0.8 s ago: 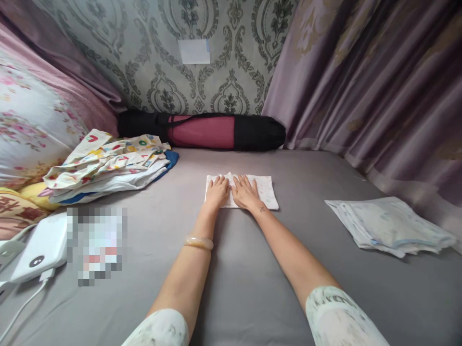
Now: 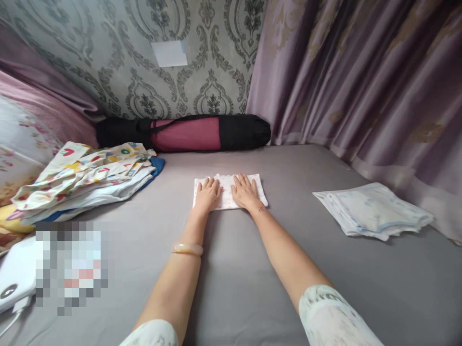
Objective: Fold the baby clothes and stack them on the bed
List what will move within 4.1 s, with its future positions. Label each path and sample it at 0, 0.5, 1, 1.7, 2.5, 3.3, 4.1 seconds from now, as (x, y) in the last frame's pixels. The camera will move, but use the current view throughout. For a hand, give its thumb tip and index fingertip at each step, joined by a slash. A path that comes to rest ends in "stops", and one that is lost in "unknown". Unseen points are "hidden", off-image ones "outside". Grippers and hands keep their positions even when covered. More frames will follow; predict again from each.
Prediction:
pale pink patterned baby garment: (229, 191) (229, 191) (229, 191) (230, 192) (233, 176) (233, 194) (230, 193)
left hand: (221, 188)/(221, 183) (215, 186)/(213, 180) (210, 183)/(211, 183) (210, 181)/(207, 179) (205, 175)/(207, 175) (213, 188)/(220, 181) (224, 187)/(221, 181)
right hand: (232, 186)/(235, 177) (244, 181)/(251, 174) (252, 179)/(249, 178) (253, 176)/(248, 175) (262, 173)/(252, 170) (243, 181)/(237, 179) (234, 186)/(234, 179)

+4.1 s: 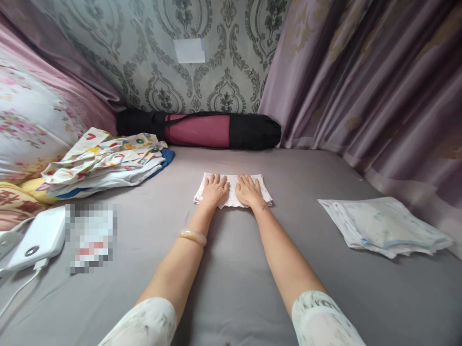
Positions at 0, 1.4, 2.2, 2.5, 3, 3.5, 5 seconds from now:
left hand: (228, 184)/(226, 178) (225, 184)/(221, 176) (208, 166)/(213, 168) (201, 165)/(208, 166) (191, 167)/(197, 169) (183, 169)/(190, 169) (214, 175)/(216, 175)
right hand: (238, 184)/(238, 177) (240, 181)/(242, 173) (223, 185)/(227, 177) (218, 183)/(222, 175) (211, 184)/(215, 176) (198, 184)/(201, 177) (243, 183)/(245, 176)

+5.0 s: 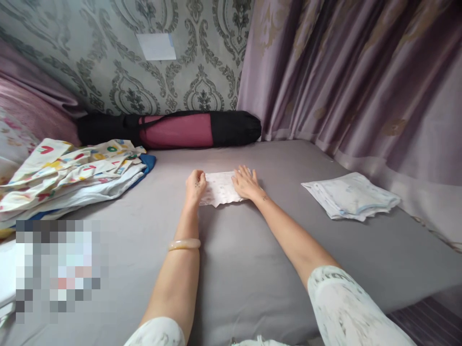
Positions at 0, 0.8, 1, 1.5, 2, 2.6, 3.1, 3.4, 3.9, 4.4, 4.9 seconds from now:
pale pink patterned baby garment: (227, 187) (224, 187) (225, 187) (223, 188) (225, 188) (311, 182) (366, 190) (368, 190) (356, 191) (356, 194) (362, 195)
left hand: (203, 174)/(205, 174) (195, 184)/(192, 187) (194, 187)/(192, 191) (195, 188)/(192, 188) (205, 176)/(198, 181) (288, 174)/(280, 177) (341, 186)/(328, 185) (341, 190)/(331, 185) (341, 197)/(327, 197) (345, 206)/(335, 211) (331, 215)/(324, 218)
right hand: (233, 178)/(234, 171) (253, 176)/(252, 177) (255, 175)/(257, 178) (246, 178)/(248, 177) (248, 180)/(250, 177) (329, 169)/(327, 173) (395, 174)/(389, 177) (400, 174)/(396, 172) (387, 181)/(380, 179) (367, 184)/(367, 185) (367, 184)/(368, 185)

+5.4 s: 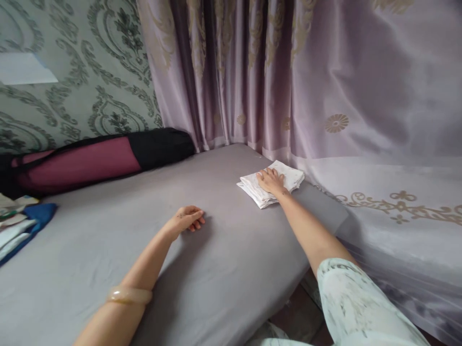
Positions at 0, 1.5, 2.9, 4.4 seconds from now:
baby shirt with colorful letters: (10, 207) (10, 207) outside (52, 213)
left hand: (208, 212)/(204, 216) (36, 254)/(34, 261) outside (1, 132)/(9, 150)
right hand: (258, 174)/(260, 173) (223, 195)/(216, 180) (142, 225)/(141, 226) (115, 192)/(108, 193)

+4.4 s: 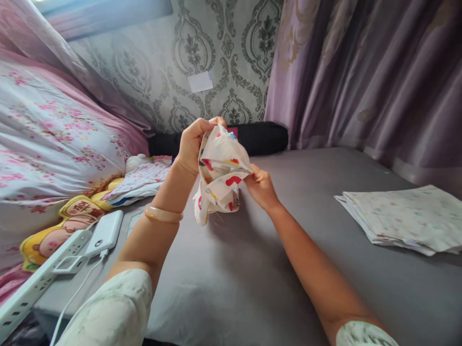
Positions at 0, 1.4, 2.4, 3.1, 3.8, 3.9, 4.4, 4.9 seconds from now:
baby shirt with colorful letters: (222, 171) (257, 200) (253, 199) (250, 199) (229, 137) (233, 143) (236, 144) (249, 151)
left hand: (212, 119)/(215, 129) (243, 170)/(242, 179) (235, 174)/(231, 179) (215, 175)/(214, 176) (186, 95)/(192, 101) (182, 99)/(188, 104) (187, 96)/(190, 103) (197, 94)/(198, 97)
right hand: (242, 169)/(235, 168) (273, 172)/(271, 177) (280, 172)/(283, 176) (273, 179)/(284, 181) (285, 89)/(281, 97) (281, 91)/(278, 98) (273, 85)/(274, 95) (277, 74)/(281, 81)

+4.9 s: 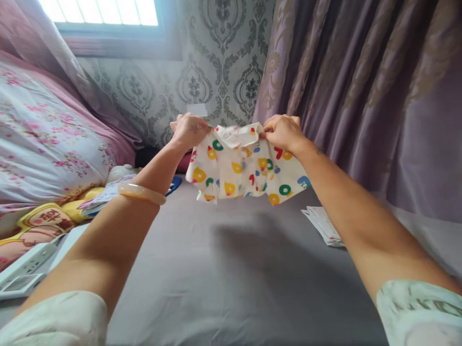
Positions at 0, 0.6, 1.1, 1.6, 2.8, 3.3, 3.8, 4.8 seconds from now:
baby shirt with colorful letters: (242, 168) (236, 160) (236, 167) (236, 196) (234, 241) (231, 231) stops
left hand: (206, 124)/(204, 126) (205, 124)/(208, 122) (195, 121)/(197, 119) (173, 103)/(180, 102) (211, 188)/(211, 190) (210, 185)/(210, 187) (218, 184)/(216, 187) (217, 184)/(217, 183)
right hand: (261, 122)/(263, 125) (266, 121)/(265, 125) (281, 123)/(277, 120) (290, 112)/(279, 117) (248, 188)/(249, 190) (245, 185)/(245, 187) (242, 185)/(243, 189) (253, 179)/(255, 190)

